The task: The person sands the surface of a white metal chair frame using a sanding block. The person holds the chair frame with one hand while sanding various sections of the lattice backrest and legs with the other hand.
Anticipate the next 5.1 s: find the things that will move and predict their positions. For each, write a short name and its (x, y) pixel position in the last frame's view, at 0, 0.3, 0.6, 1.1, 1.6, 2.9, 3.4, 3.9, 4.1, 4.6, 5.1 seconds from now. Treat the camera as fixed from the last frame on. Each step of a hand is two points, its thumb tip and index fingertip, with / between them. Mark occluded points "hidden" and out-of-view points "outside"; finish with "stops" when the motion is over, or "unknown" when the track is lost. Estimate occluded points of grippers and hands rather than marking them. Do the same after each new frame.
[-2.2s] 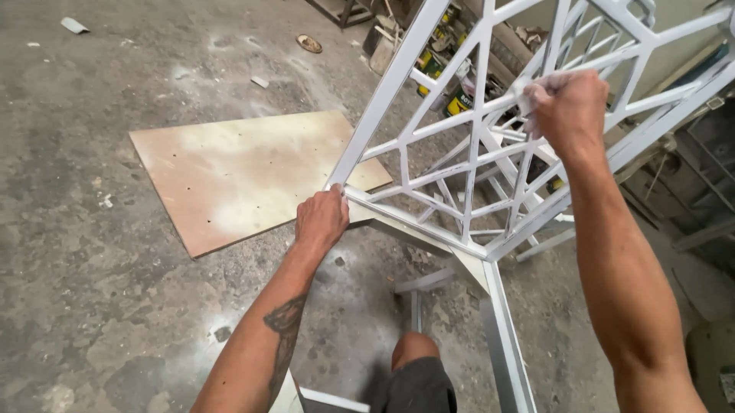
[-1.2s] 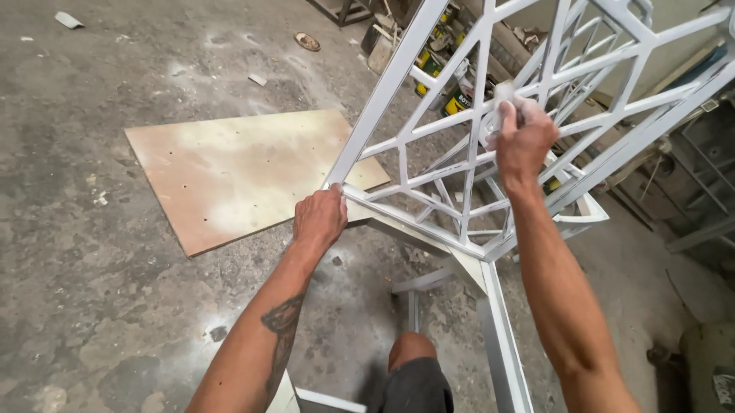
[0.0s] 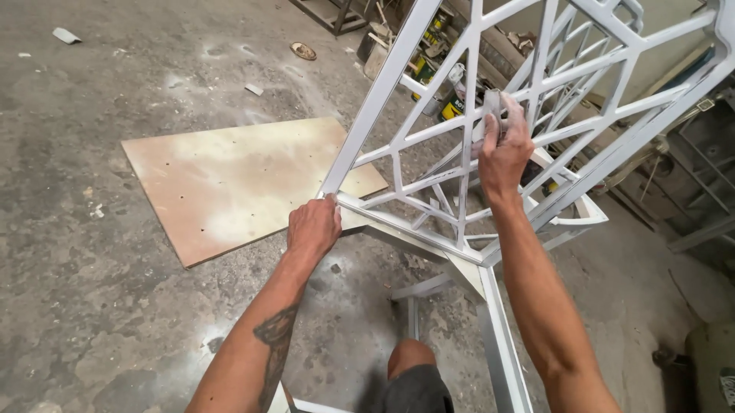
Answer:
small gray-white sanding pad: (491, 109) (484, 115) (483, 116) (479, 122) (507, 108) (454, 256) (457, 261) (459, 260) (462, 260) (478, 219) (450, 114)
left hand: (333, 210)/(330, 207) (335, 211)/(332, 206) (333, 211)/(330, 202) (332, 211)/(329, 199) (334, 212)/(329, 199) (436, 185)/(425, 150) (469, 166)/(456, 129) (459, 150)/(450, 119) (449, 142)/(440, 118) (447, 172)/(431, 165) (450, 134)/(452, 117)
right hand: (487, 113)/(501, 91) (476, 126)/(479, 107) (472, 136)/(474, 107) (463, 140)/(470, 129) (484, 122)/(490, 112) (446, 263)/(444, 254) (453, 266)/(444, 259) (460, 264)/(451, 255) (459, 266)/(449, 258) (482, 228)/(474, 224) (441, 261)/(432, 254)

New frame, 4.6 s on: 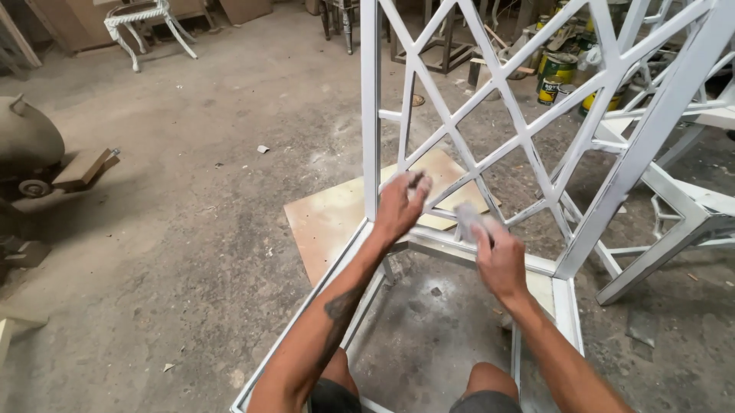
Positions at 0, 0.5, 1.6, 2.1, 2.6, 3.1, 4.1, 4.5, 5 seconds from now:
small gray-white sanding pad: (469, 220) (422, 131) (427, 131) (435, 126) (421, 144) (438, 128) (435, 131) (421, 171) (443, 138)
left hand: (430, 181)/(428, 178) (425, 148)/(428, 131) (422, 142)/(427, 152) (440, 127)/(435, 146) (412, 157)/(417, 164) (432, 137)/(445, 143) (437, 136)/(438, 145) (410, 162)/(419, 154) (469, 133)/(436, 142)
right hand: (469, 230)/(470, 226) (449, 268)/(449, 262) (449, 276)/(462, 289) (449, 280)/(465, 292) (450, 279)/(469, 288) (450, 282)/(467, 291) (450, 290)/(457, 294) (452, 289)/(461, 295) (454, 290)/(465, 296)

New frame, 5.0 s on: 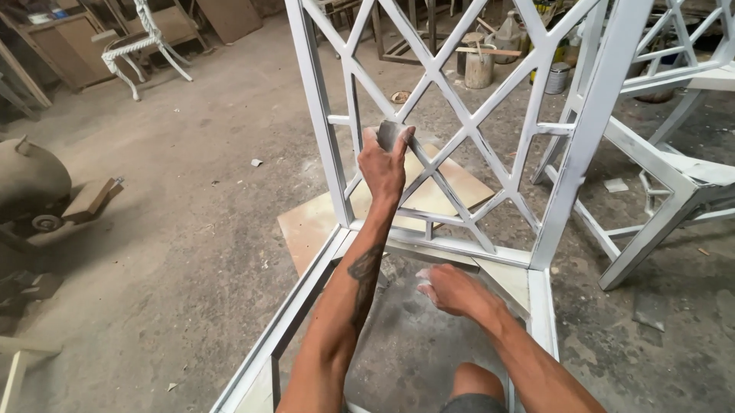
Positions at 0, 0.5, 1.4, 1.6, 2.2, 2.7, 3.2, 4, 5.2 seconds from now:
small gray-white sanding pad: (390, 135) (410, 163) (407, 151) (396, 135) (437, 181) (434, 170) (441, 146) (428, 203) (500, 128)
left hand: (413, 127)/(385, 139) (438, 160)/(418, 178) (424, 156)/(408, 172) (413, 128)/(401, 147) (462, 187)/(447, 192) (453, 170)/(444, 188) (459, 138)/(440, 161) (431, 190)/(417, 212) (330, 252)/(327, 241)
right hand: (420, 289)/(433, 293) (422, 287)/(434, 292) (421, 286)/(433, 290) (423, 287)/(433, 291) (422, 284)/(433, 291) (423, 284)/(434, 288) (426, 284)/(433, 287) (432, 230)/(450, 219) (499, 130)/(493, 135)

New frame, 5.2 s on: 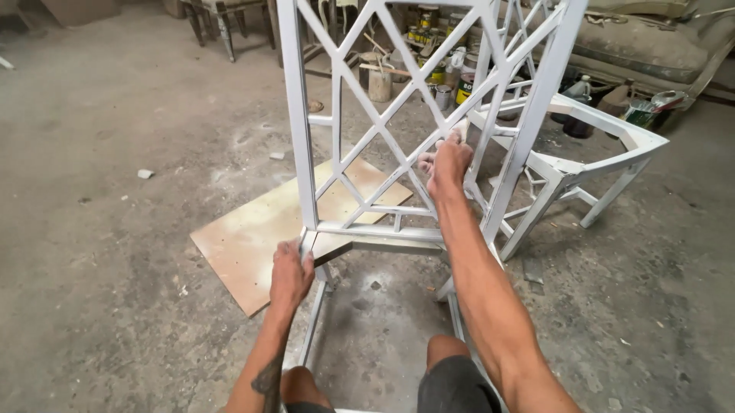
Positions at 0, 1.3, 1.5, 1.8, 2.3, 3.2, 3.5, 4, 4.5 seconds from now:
small gray-white sanding pad: (457, 132) (441, 130) (453, 148) (442, 114) (438, 146) (434, 131) (423, 97) (426, 114) (424, 110)
right hand: (459, 133)/(449, 138) (430, 142)/(435, 117) (443, 158)/(446, 137) (439, 116)/(442, 102) (426, 156)/(434, 142) (441, 140)/(432, 118) (425, 107)/(421, 95) (423, 126)/(426, 108) (429, 123)/(427, 102)

